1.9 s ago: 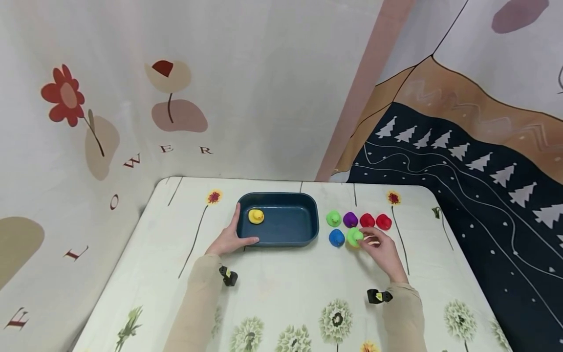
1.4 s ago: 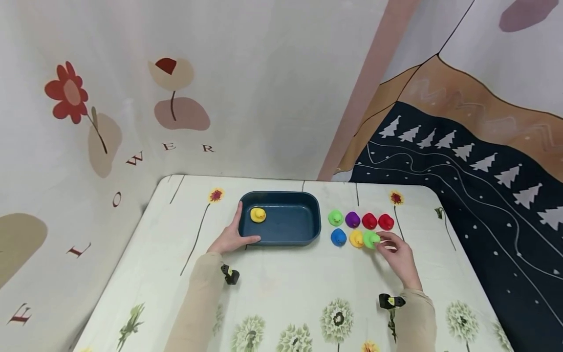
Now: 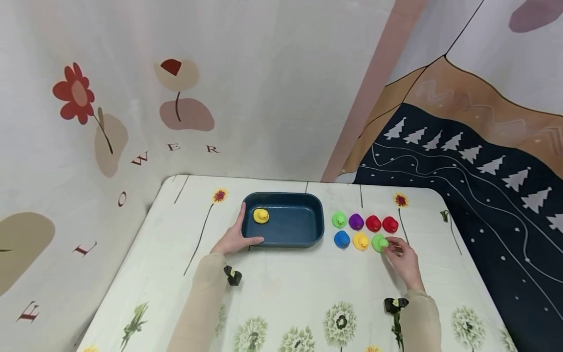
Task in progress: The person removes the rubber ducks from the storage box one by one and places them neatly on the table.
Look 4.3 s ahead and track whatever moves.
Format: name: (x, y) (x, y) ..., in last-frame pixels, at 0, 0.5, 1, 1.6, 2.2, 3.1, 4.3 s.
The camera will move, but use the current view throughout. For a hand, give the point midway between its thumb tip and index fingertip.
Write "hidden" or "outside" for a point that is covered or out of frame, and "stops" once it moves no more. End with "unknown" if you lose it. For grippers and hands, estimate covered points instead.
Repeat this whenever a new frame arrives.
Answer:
right hand: (379, 243) (385, 237) (361, 234) (328, 230) (301, 226) (275, 226) (254, 213)

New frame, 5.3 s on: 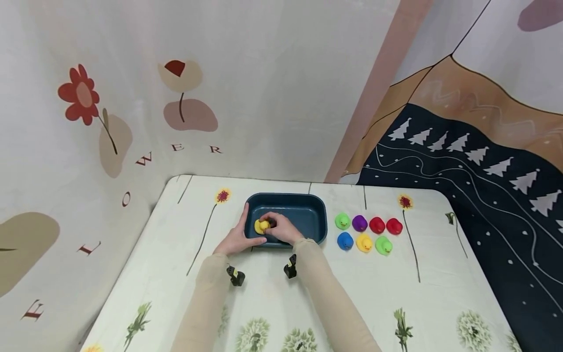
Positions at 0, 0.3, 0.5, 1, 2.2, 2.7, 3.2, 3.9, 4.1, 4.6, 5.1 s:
yellow rubber duck: (262, 226) (263, 228) (266, 227) (273, 221) (290, 222) (305, 222) (323, 224) (345, 229) (353, 231) (373, 236) (394, 239)
right hand: (254, 227) (256, 227) (257, 224) (265, 218) (284, 220) (300, 220) (319, 221) (342, 228) (350, 230) (371, 235) (393, 237)

